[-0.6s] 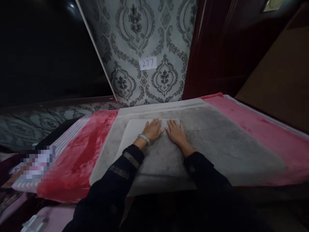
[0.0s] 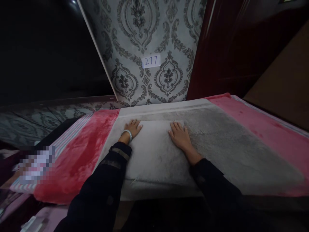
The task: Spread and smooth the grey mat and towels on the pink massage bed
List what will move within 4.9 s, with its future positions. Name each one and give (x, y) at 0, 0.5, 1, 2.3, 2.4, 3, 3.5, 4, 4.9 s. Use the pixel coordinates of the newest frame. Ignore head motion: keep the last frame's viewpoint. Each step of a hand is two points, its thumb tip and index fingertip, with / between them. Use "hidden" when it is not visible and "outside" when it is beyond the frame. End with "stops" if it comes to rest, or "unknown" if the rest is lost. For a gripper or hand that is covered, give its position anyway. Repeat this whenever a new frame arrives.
folded light grey towel: (155, 148) (155, 148) (155, 148) (155, 148) (155, 148) (155, 150) (154, 150) (155, 151) (158, 128)
left hand: (141, 125)/(140, 121) (143, 140)/(140, 130) (179, 171)/(175, 153) (159, 180)/(157, 160) (150, 178)/(147, 158) (119, 154)/(121, 149) (127, 147)/(126, 146) (121, 152)/(124, 150) (116, 124)/(119, 123)
right hand: (169, 130)/(170, 124) (170, 129)/(171, 123) (176, 145)/(175, 135) (174, 160)/(172, 147) (174, 160)/(171, 147) (191, 152)/(190, 140) (189, 149)/(186, 140) (192, 158)/(190, 138) unknown

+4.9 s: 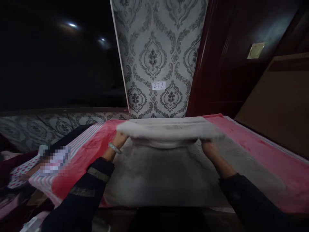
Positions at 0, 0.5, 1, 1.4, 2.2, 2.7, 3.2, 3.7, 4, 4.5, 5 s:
folded light grey towel: (165, 133) (162, 155) stops
left hand: (134, 128)/(134, 128) (140, 140)/(137, 145) unknown

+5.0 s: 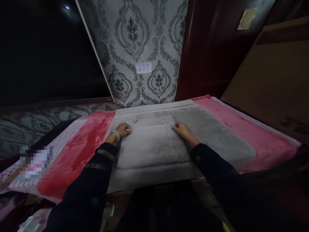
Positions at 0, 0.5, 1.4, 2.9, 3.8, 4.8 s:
left hand: (132, 132)/(129, 131) (134, 129)/(128, 129) (130, 129)/(128, 130) (127, 128)/(124, 128) (125, 136)/(125, 134) (126, 140)/(126, 137)
right hand: (172, 127)/(172, 127) (175, 125)/(175, 127) (179, 138)/(179, 139) (176, 128)/(179, 132) (178, 131)/(178, 132) (179, 131)/(179, 132)

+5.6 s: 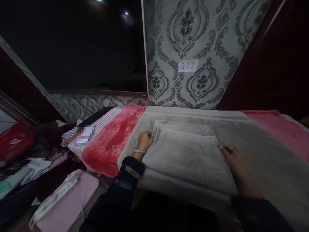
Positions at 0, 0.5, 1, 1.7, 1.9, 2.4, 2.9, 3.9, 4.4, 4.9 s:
folded light grey towel: (186, 153) (181, 148) (179, 145) (178, 145) (179, 144) (180, 145) (185, 147) (186, 149) (184, 146) (182, 147)
left hand: (152, 137)/(153, 137) (151, 134)/(152, 137) (153, 134)/(152, 136) (152, 134)/(151, 136) (152, 133)/(152, 134) (154, 135)/(150, 139) (166, 148)/(166, 137) (160, 133)/(162, 127) (206, 155)/(209, 142) (211, 159)/(214, 146)
right hand: (220, 146)/(219, 148) (218, 146)/(213, 143) (212, 145)/(211, 146) (218, 142)/(217, 147) (221, 141)/(218, 144) (214, 148)/(218, 153) (218, 159)/(225, 164) (220, 163)/(227, 168) (219, 159)/(228, 167) (224, 150)/(218, 140)

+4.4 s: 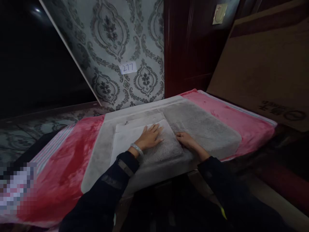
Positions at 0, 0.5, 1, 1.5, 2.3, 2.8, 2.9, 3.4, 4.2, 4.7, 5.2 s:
left hand: (162, 139)/(162, 128) (167, 141)/(167, 130) (143, 138)/(142, 130) (129, 140)/(125, 131) (121, 153)/(121, 143) (144, 136)/(143, 128) (142, 136)/(139, 129) (130, 132)/(123, 127) (126, 127)/(120, 124) (138, 143)/(137, 133) (126, 142)/(124, 134)
right hand: (172, 138)/(178, 140) (172, 130)/(168, 124) (157, 133)/(159, 127) (158, 133)/(158, 127) (163, 140)/(163, 132) (149, 130)/(150, 123) (150, 130)/(150, 123) (150, 129)/(150, 123) (152, 122)/(155, 118) (145, 136)/(142, 129) (155, 133)/(155, 125)

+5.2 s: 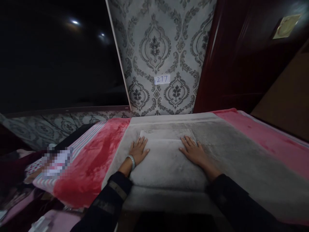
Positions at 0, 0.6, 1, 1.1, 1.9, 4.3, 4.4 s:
left hand: (148, 149)/(148, 140) (176, 182)/(172, 163) (148, 173)/(145, 158) (143, 174)/(141, 159) (156, 184)/(154, 165) (140, 140)/(139, 140) (139, 139)/(138, 138)
right hand: (180, 147)/(180, 139) (178, 171)/(175, 156) (195, 174)/(193, 157) (200, 177)/(198, 159) (193, 187)/(191, 166) (199, 141)/(198, 139) (199, 139)/(198, 136)

